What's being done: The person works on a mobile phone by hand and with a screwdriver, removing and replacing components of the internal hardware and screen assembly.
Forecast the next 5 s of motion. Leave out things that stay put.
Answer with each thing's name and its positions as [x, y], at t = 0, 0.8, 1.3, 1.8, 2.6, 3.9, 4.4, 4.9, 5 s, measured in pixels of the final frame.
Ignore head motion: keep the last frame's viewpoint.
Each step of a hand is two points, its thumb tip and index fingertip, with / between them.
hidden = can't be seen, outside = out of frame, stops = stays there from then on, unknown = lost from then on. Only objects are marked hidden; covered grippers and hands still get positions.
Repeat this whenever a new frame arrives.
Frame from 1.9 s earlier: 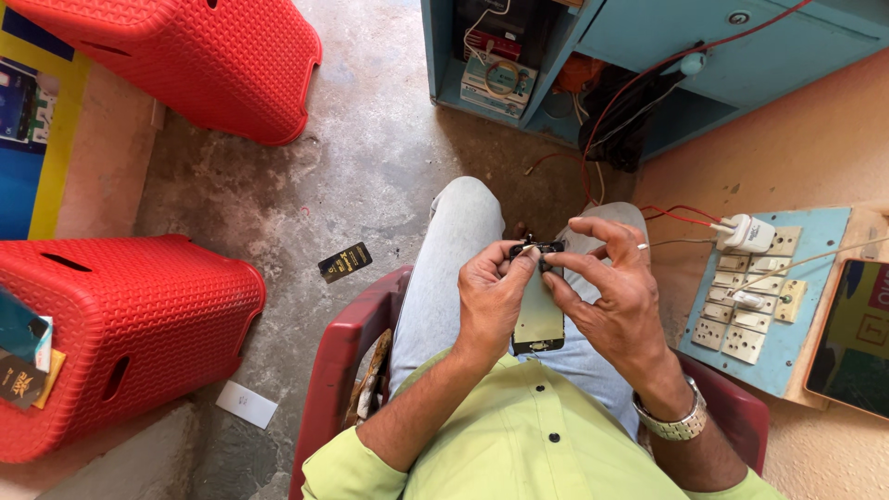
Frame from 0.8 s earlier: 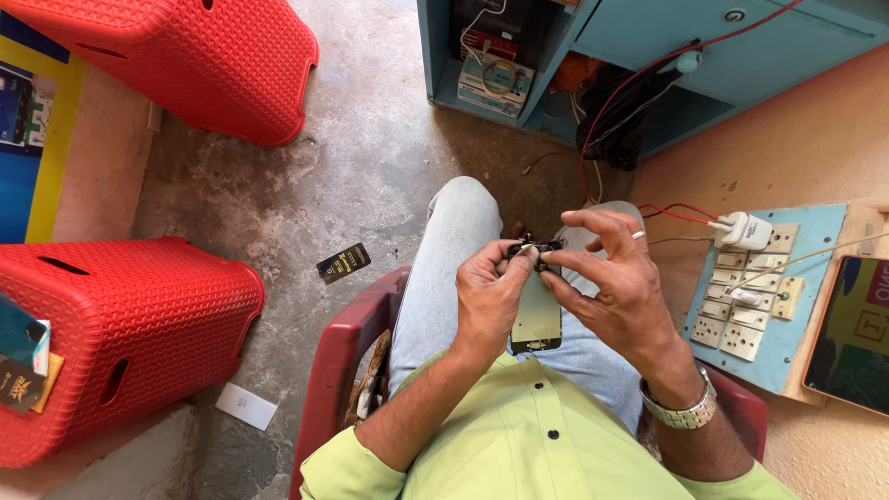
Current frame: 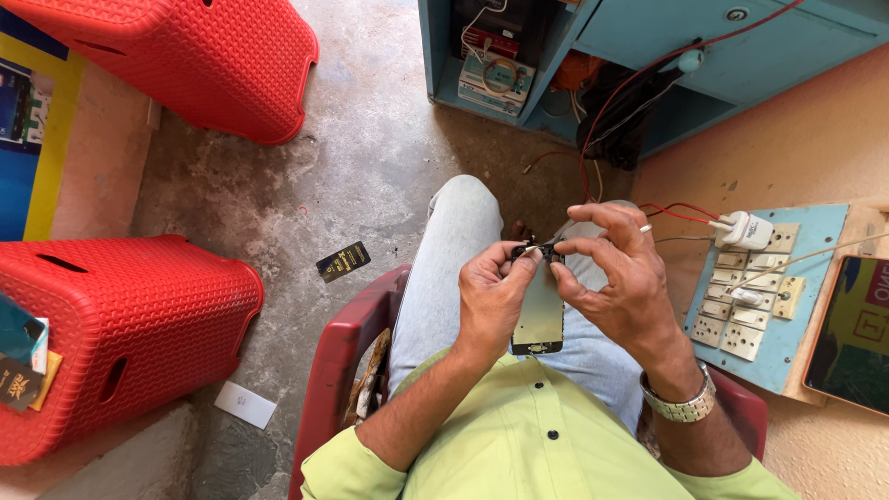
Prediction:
left hand: [534, 253]/[538, 255] [534, 257]/[539, 258] [535, 260]/[540, 261] [535, 256]/[541, 260] [537, 263]/[543, 261] [541, 265]/[542, 266] [548, 273]/[550, 265] [540, 265]/[541, 265] [536, 265]/[540, 266]

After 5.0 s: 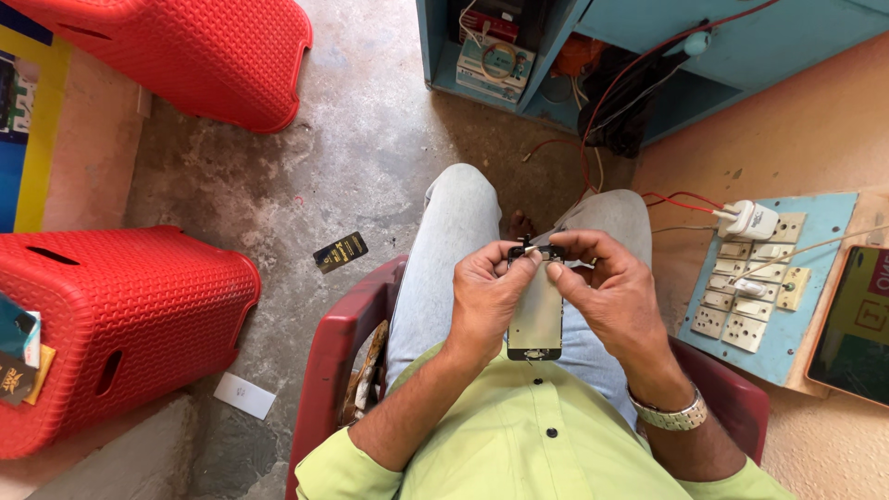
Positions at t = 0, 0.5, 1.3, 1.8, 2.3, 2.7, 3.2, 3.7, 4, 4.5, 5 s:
phone screen assembly: [535, 306] [534, 310] [529, 287] [532, 288] [534, 302] [538, 286] [540, 290] [534, 311] [534, 312] [533, 312] [531, 301]
left hand: [533, 257]/[537, 258] [534, 263]/[536, 265] [539, 285]/[538, 268] [541, 290]/[540, 269] [537, 277]/[538, 265] [541, 284]/[546, 267] [543, 289]/[545, 269] [540, 275]/[541, 272] [541, 284]/[541, 270] [538, 277]/[545, 263] [543, 261]/[543, 259]
right hand: [551, 268]/[553, 240] [549, 267]/[552, 246] [554, 282]/[555, 263] [554, 283]/[555, 266] [557, 276]/[552, 262] [558, 283]/[561, 265] [562, 283]/[562, 271] [560, 277]/[553, 270] [558, 269]/[555, 268] [562, 261]/[556, 265] [564, 257]/[558, 259]

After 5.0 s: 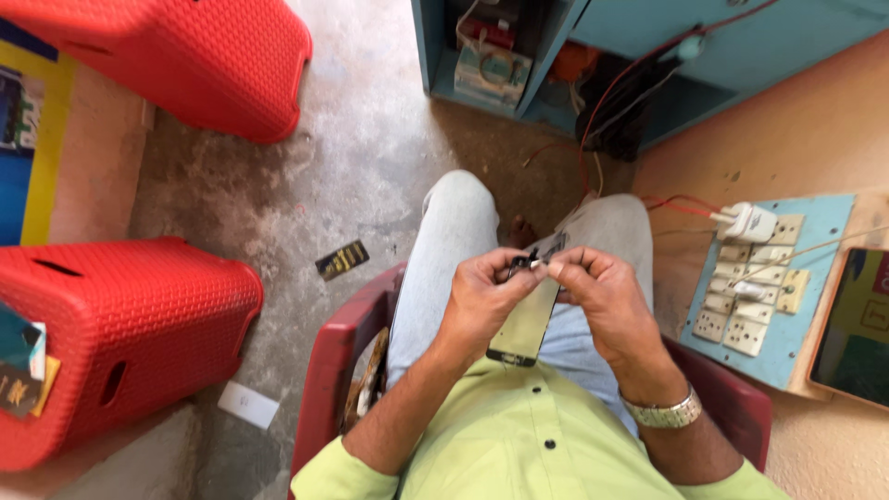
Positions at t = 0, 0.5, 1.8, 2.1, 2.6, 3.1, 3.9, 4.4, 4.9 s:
phone screen assembly: [526, 314] [510, 277] [481, 216] [488, 205] [488, 205] [493, 197] [496, 192] stops
left hand: [537, 274]/[538, 271] [518, 232]/[521, 231] [482, 184]/[483, 180] [489, 169]/[493, 167] [492, 166]/[492, 165] [499, 159]/[499, 156] [502, 153]/[504, 152] stops
right hand: [558, 269]/[553, 271] [588, 210]/[574, 213] outside outside outside outside outside outside outside

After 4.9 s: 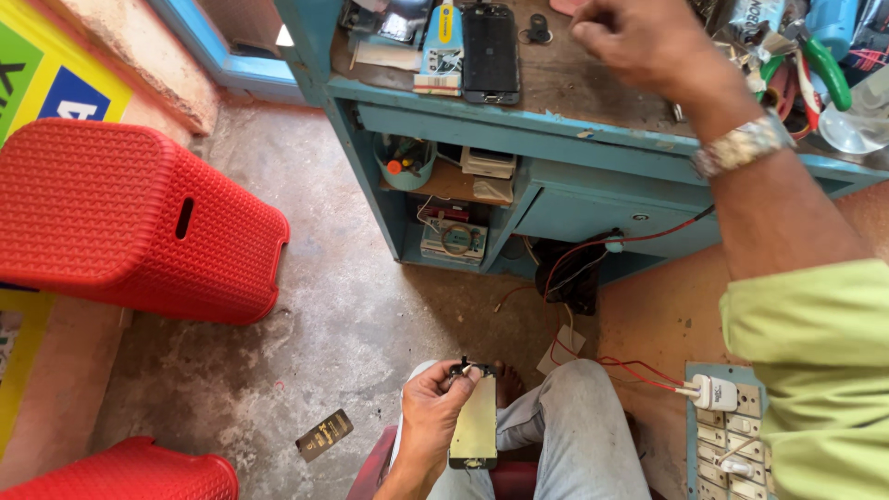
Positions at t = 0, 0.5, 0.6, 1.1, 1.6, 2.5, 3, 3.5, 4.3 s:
phone screen assembly: [474, 417] [516, 467] [525, 499] outside outside outside outside outside outside
small metal bracket: [552, 218] [540, 403] [543, 446] outside outside [561, 470] [547, 467] [543, 499] [527, 494]
left hand: [473, 373]/[477, 372] [515, 424]/[514, 411] [521, 457]/[521, 440] outside outside [524, 488]/[526, 484] [521, 486]/[519, 473] outside/[520, 484] outside
right hand: [573, 35]/[579, 31] [553, 408]/[540, 396] [558, 461]/[543, 441] outside outside [574, 480]/[554, 457] [565, 491]/[550, 463] outside/[544, 498] outside

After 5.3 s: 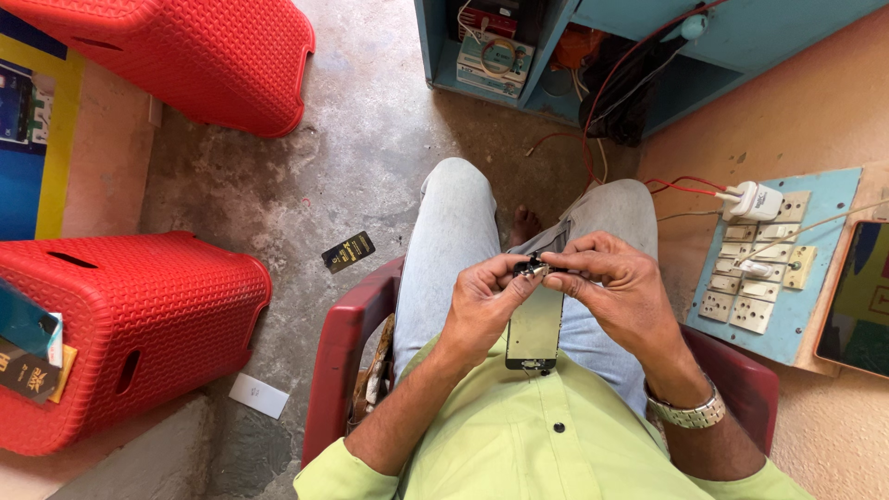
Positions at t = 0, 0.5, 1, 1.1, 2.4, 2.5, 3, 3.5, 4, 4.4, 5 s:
left hand: [534, 276]/[541, 269] [532, 285]/[536, 275] [535, 300]/[539, 285] [536, 302]/[540, 286] [544, 311]/[545, 289] [543, 313]/[546, 292] [545, 307]/[545, 291] [539, 287]/[540, 281] [543, 284]/[542, 278] [534, 275]/[537, 273] [542, 276]/[542, 268]
right hand: [552, 285]/[547, 258] [546, 293]/[544, 256] [560, 298]/[552, 281] [561, 299]/[552, 282] [563, 309]/[558, 291] [563, 311]/[561, 293] [565, 308]/[562, 291] [560, 288]/[556, 284] [557, 280]/[556, 278] [552, 276]/[545, 274] [557, 268]/[551, 267]

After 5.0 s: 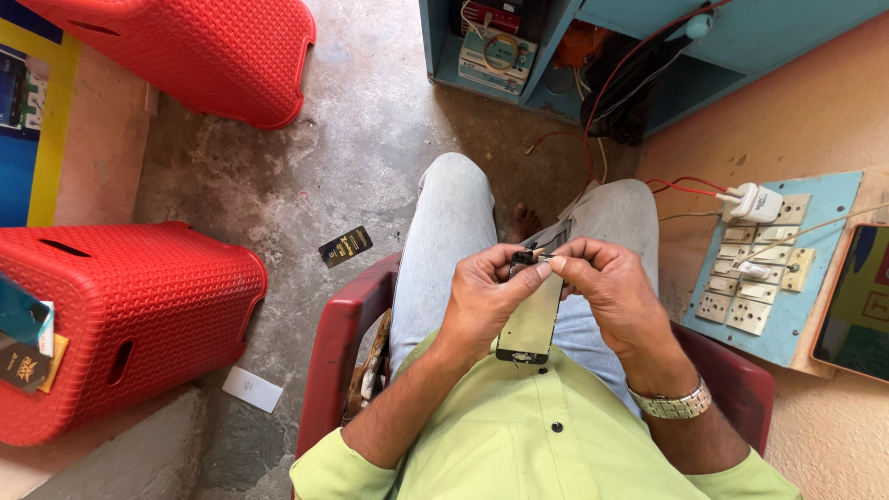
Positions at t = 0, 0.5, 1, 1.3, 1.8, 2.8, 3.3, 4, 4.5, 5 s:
phone screen assembly: [529, 310] [525, 305] [523, 299] [526, 290] [514, 224] [504, 200] [507, 193] [533, 236] [528, 275] [521, 276]
left hand: [543, 271]/[543, 263] [534, 257]/[536, 254] [534, 251]/[532, 251] [532, 250]/[530, 248] [519, 177]/[520, 176] [509, 160]/[510, 160] [509, 153]/[510, 155] [541, 190]/[541, 189] [540, 231]/[541, 227] [533, 241]/[537, 229]
right hand: [558, 263]/[552, 262] [567, 252]/[548, 256] [550, 257]/[542, 252] [545, 250]/[540, 249] [740, 21]/[732, 22] outside outside [577, 161]/[581, 152] [556, 227]/[561, 214] [552, 232]/[555, 220]

